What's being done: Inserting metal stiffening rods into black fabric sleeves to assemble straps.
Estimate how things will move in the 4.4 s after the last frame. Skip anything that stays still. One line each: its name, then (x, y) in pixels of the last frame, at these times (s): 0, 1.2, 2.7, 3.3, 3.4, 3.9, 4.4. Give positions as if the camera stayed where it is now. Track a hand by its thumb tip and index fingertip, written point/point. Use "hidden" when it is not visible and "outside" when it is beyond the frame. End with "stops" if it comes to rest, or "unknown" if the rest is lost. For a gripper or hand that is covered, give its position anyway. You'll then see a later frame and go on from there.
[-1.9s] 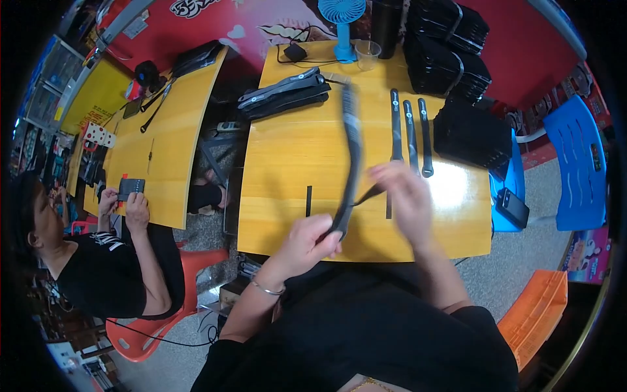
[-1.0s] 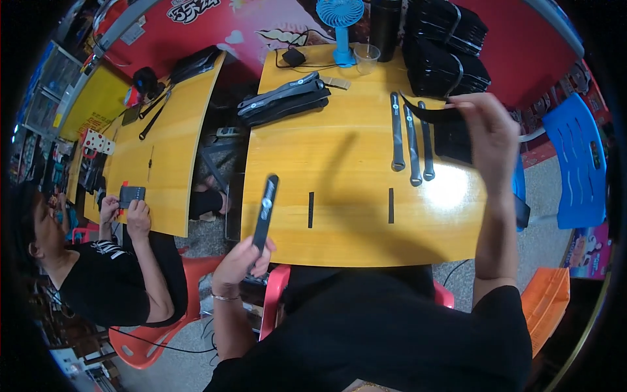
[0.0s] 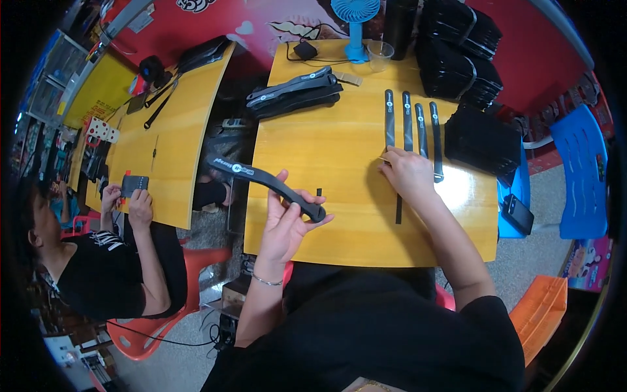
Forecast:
bunch of gray logo straps: (271, 182) (265, 194) (278, 187) (308, 146) (311, 144) (305, 146) (333, 149)
thin wooden stick: hidden (343, 213) hidden hidden hidden (367, 202) hidden
left hand: (297, 200)/(287, 170) (331, 206)/(320, 184) (338, 204)/(328, 175) (344, 202)/(332, 205) (343, 201)/(333, 202) (339, 203)/(342, 203) (356, 220)/(352, 223)
right hand: (386, 166)/(393, 160) (359, 220)/(351, 194) (354, 205)/(346, 189) (353, 207)/(347, 199) (355, 205)/(348, 197) (363, 216)/(355, 199) (383, 188)/(379, 188)

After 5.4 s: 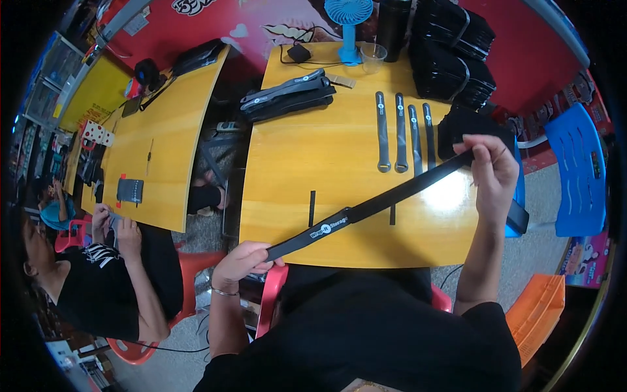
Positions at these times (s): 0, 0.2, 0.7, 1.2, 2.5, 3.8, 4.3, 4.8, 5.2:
bunch of gray logo straps: (306, 237) (299, 244) (247, 173) (259, 177) (255, 202) (261, 203) (254, 195) (276, 141) (294, 133)
gray strap with buckle: (407, 189) (442, 161) (359, 135) (360, 133) (364, 129) stops
thin wooden stick: hidden hidden hidden (356, 159) (339, 213) (341, 210) (340, 206) (339, 201) (339, 198)
left hand: (272, 248)/(285, 258) (260, 251)/(273, 261) (248, 204)/(269, 208) (265, 199)/(284, 189) (326, 207)/(314, 186) (328, 205)/(316, 186) (329, 202)/(310, 181) (332, 198)/(324, 195) (330, 197)/(325, 198)
right hand: (481, 142)/(470, 134) (507, 117)/(496, 104) (377, 157)/(367, 149) (363, 162)/(362, 148) (352, 219)/(341, 189) (350, 216)/(340, 190) (344, 211)/(335, 191) (340, 202)/(333, 190) (350, 200)/(341, 192)

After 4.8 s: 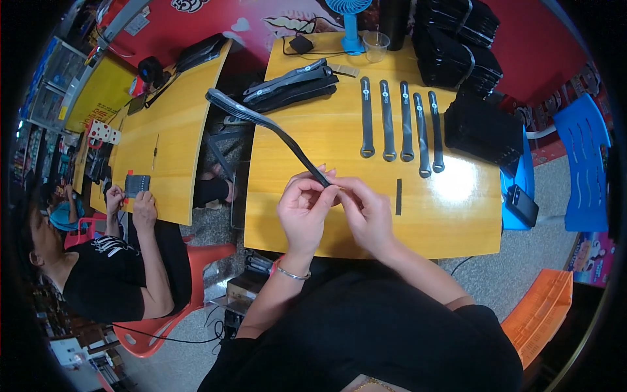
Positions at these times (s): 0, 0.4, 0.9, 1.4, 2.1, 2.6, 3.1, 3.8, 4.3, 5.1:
bunch of gray logo straps: (277, 130) (295, 121) (293, 139) (286, 143) (290, 144) (295, 144) (303, 141) (309, 146) (316, 162) (308, 179)
thin wooden stick: (343, 190) (342, 187) (456, 342) (446, 363) (445, 363) (449, 371) (402, 273) (363, 203) (366, 219) (372, 247)
left hand: (335, 186)/(327, 183) (333, 185)/(328, 187) (326, 200)/(328, 196) (322, 204)/(330, 192) (326, 205)/(332, 195) (331, 204)/(336, 195) (340, 205)/(343, 205) (344, 204)/(346, 200) (348, 218)/(357, 199) (340, 216)/(348, 199)
right hand: (344, 190)/(336, 178) (353, 188)/(344, 181) (536, 379)/(524, 380) outside outside outside (385, 240)/(384, 206) (360, 206)/(358, 203) (359, 221)/(350, 208) (351, 232)/(343, 221)

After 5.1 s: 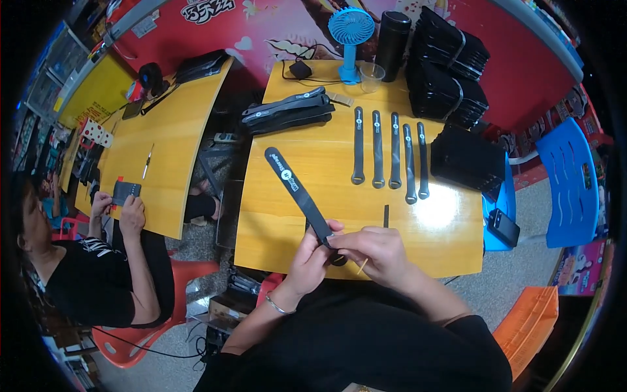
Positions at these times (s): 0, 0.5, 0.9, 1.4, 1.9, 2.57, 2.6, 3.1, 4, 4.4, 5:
bunch of gray logo straps: (304, 201) (343, 241) (265, 215) (257, 187) (261, 176) (251, 199) (250, 200) (249, 205) (284, 144) (287, 143) (285, 158)
gray strap with buckle: (359, 145) (359, 145) (359, 145) (341, 138) (338, 145) stops
gray strap with buckle: (339, 259) (396, 205) (413, 123) (359, 141) hidden hidden hidden hidden hidden hidden hidden
thin wooden stick: (362, 266) (459, 184) (392, 178) (340, 174) (336, 192) (329, 226) (329, 226) (330, 226) (332, 217) (333, 213) hidden
left hand: (331, 237)/(339, 221) (321, 265)/(327, 266) (260, 250)/(271, 252) (268, 214)/(287, 203) (295, 209)/(300, 191) (315, 214)/(303, 191) (316, 215)/(303, 192) (319, 218)/(304, 194) (327, 211)/(315, 204) (325, 207)/(320, 208) (328, 218)/(322, 218)
right hand: (343, 252)/(337, 241) (437, 174)/(424, 172) (466, 112)/(459, 97) (349, 168)/(341, 156) (353, 191)/(347, 175) (345, 232)/(330, 209) (344, 232)/(330, 208) (344, 232)/(330, 209) (335, 218)/(327, 204) (333, 217)/(329, 203) (328, 228)/(331, 208)

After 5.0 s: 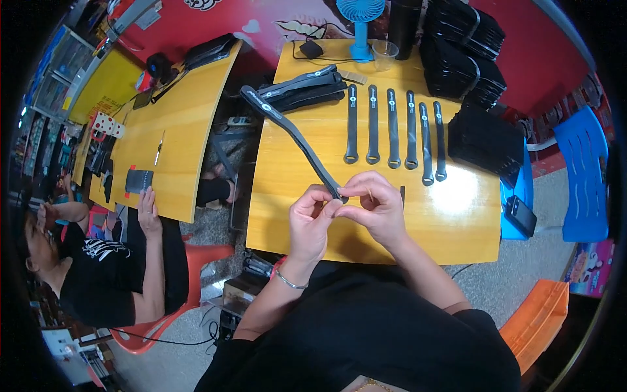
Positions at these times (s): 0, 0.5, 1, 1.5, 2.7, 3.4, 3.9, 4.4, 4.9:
bunch of gray logo straps: (296, 137) (293, 153) (312, 135) (310, 141) (310, 158) (360, 214) (335, 229) (217, 210) (195, 190)
gray strap with buckle: hidden hidden hidden hidden hidden (381, 225) (385, 207) (315, 128) (275, 181)
left hand: (341, 200)/(335, 199) (346, 203)/(341, 202) (356, 200)/(351, 201) (361, 209)/(354, 208) (348, 215)/(342, 217) (328, 242)/(326, 239) (304, 244)/(314, 249) (212, 229)/(232, 239) (203, 205)/(220, 196)
right hand: (341, 209)/(344, 189) (350, 201)/(346, 193) (362, 190)/(358, 187) (360, 208)/(357, 194) (360, 200)/(358, 196) (396, 203)/(391, 200) (463, 158)/(451, 159) (370, 108)/(367, 104) (294, 222)/(290, 211)

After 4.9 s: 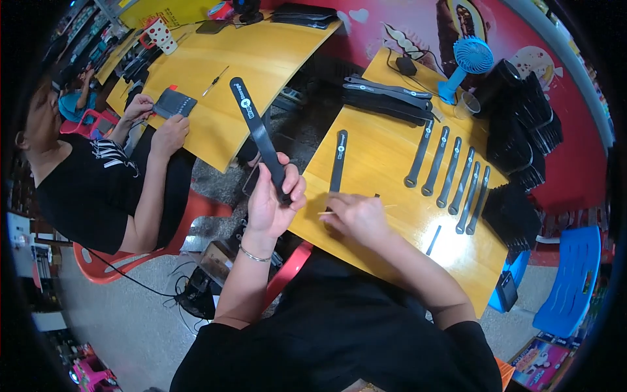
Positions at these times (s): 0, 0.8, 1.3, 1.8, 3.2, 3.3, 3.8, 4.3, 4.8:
bunch of gray logo straps: (262, 140) (337, 140) (371, 152) (328, 159) (349, 140) (349, 139) (355, 144) (363, 152) (399, 164)
gray strap with buckle: (337, 169) (375, 154) stops
thin wooden stick: (353, 210) hidden hidden (393, 219) hidden hidden hidden hidden hidden
left hand: (263, 160)/(288, 159) (338, 178)/(355, 168) (375, 190)/(391, 178) (375, 195)/(376, 170) (384, 204)/(381, 201) (385, 204)/(382, 202) (384, 208)/(376, 211) (372, 224)/(369, 225) (400, 234)/(398, 236)
right hand: (335, 215)/(336, 203) (392, 188)/(391, 166) (413, 223)/(410, 193) (401, 225)/(405, 196) (390, 211)/(390, 196) (391, 211)/(390, 197) (394, 211)/(390, 201) (400, 218)/(393, 209) (398, 237)/(403, 222)

